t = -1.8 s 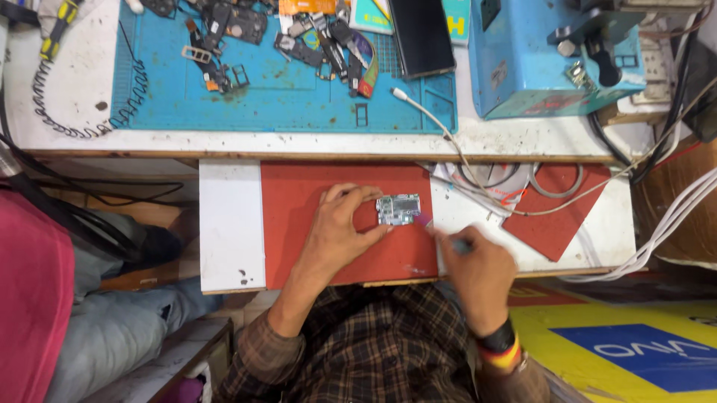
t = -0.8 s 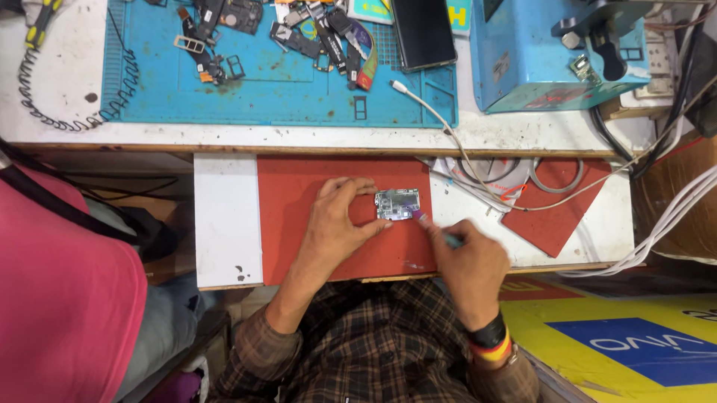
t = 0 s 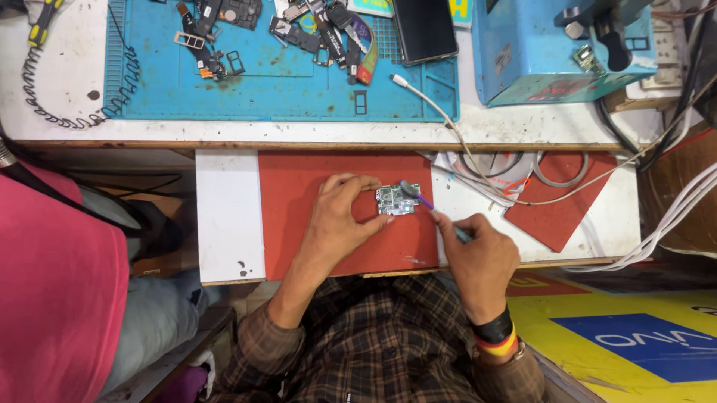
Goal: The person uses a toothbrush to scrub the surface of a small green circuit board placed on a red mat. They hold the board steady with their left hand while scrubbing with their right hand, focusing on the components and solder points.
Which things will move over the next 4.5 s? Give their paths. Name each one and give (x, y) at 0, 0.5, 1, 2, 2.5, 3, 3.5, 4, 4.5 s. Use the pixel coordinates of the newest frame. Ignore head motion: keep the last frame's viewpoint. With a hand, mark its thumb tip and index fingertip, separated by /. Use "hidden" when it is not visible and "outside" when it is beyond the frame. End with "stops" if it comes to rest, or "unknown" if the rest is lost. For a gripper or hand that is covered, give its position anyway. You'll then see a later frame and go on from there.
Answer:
purple and teal toothbrush: (435, 212) (434, 216) (426, 225) (425, 229) (421, 224) (417, 223) (410, 229) (416, 230) (416, 231)
right hand: (438, 217)/(459, 234) (434, 221)/(458, 236) (426, 228)/(449, 240) (427, 233)/(448, 242) (426, 229)/(447, 241) (423, 229)/(443, 239) (416, 234)/(437, 245) (422, 238)/(444, 247) (421, 235)/(445, 246)

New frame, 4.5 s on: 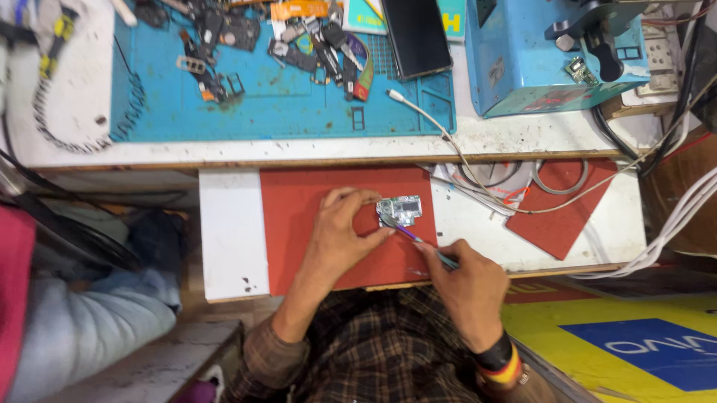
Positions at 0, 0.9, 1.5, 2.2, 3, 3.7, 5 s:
purple and teal toothbrush: (418, 241) (442, 222) (430, 234) (442, 222) (439, 225) (437, 229) (434, 222)
right hand: (422, 245)/(447, 255) (448, 229)/(469, 243) (430, 237)/(453, 250) (446, 226)/(467, 243) (443, 232)/(463, 246) (437, 231)/(461, 248) (437, 228)/(459, 245)

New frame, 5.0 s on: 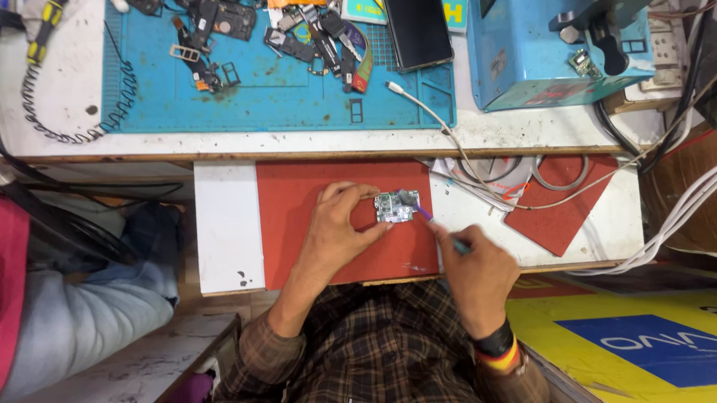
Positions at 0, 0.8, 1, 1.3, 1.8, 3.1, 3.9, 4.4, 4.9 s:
purple and teal toothbrush: (432, 222) (430, 227) (441, 222) (434, 233) (444, 225) (451, 213) (434, 230) (422, 225) (428, 206)
right hand: (436, 228)/(458, 245) (433, 233)/(453, 247) (446, 228)/(467, 246) (437, 237)/(457, 253) (453, 232)/(474, 238) (455, 213)/(478, 216) (439, 234)/(460, 229) (424, 232)/(445, 227) (425, 205)/(447, 205)

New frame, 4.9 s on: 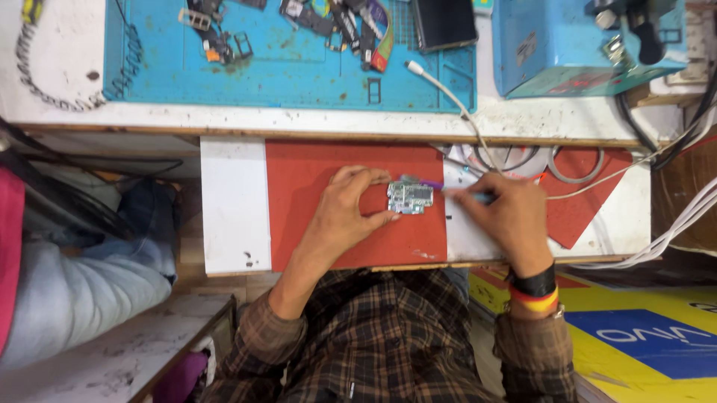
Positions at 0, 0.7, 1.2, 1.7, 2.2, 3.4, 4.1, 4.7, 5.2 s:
purple and teal toothbrush: (446, 188) (446, 191) (451, 199) (452, 210) (446, 214) (442, 212) (454, 194) (432, 206) (433, 207)
right hand: (444, 187)/(466, 188) (449, 195)/(471, 196) (454, 203)/(478, 203) (460, 214)/(478, 216) (455, 219)/(473, 220) (446, 219)/(465, 219) (459, 200)/(484, 204) (436, 211)/(457, 210) (436, 213)/(459, 212)

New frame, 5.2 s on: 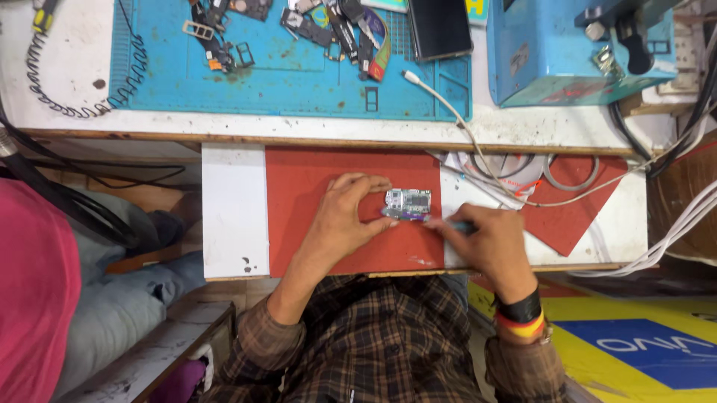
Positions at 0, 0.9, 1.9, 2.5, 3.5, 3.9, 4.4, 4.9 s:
purple and teal toothbrush: (429, 219) (440, 207) (448, 206) (449, 208) (443, 211) (438, 220) stops
right hand: (432, 226)/(454, 225) (445, 211)/(467, 213) (453, 209)/(478, 212) (455, 213)/(478, 217) (448, 215)/(472, 216) (442, 222)/(464, 221) (450, 219)/(470, 219) (444, 222)/(467, 222)

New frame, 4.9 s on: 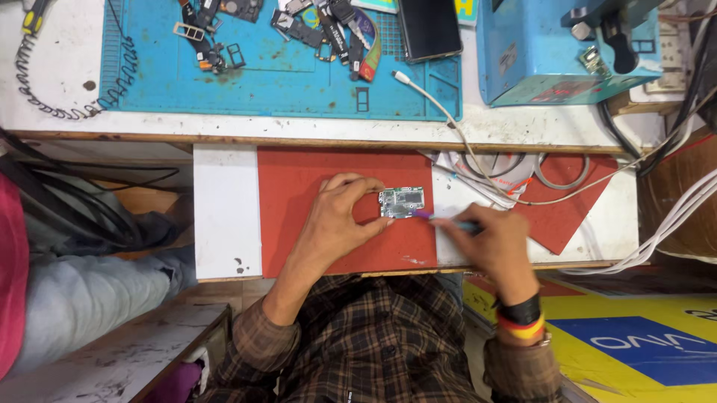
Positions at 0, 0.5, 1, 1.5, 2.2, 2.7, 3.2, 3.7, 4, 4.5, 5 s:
purple and teal toothbrush: (437, 219) (435, 224) (435, 221) (424, 221) (414, 211) (417, 217) (418, 218) (430, 216) (442, 205) (441, 206) (439, 218)
left hand: (389, 221)/(381, 189) (383, 220)/(376, 180) (383, 219)/(376, 181) (382, 221)/(375, 182) (382, 223)/(366, 165) (382, 224)/(373, 166) (385, 220)/(367, 178) (383, 219)/(361, 179) (382, 221)/(362, 191) (382, 223)/(362, 199) (380, 225)/(364, 201)
right hand: (437, 222)/(460, 221) (438, 227)/(461, 225) (440, 226)/(463, 228) (428, 227)/(449, 227) (418, 217)/(444, 217) (421, 221)/(444, 223) (420, 223)/(441, 230) (433, 220)/(450, 225) (448, 210)/(470, 221) (443, 210)/(462, 216) (442, 219)/(460, 227)

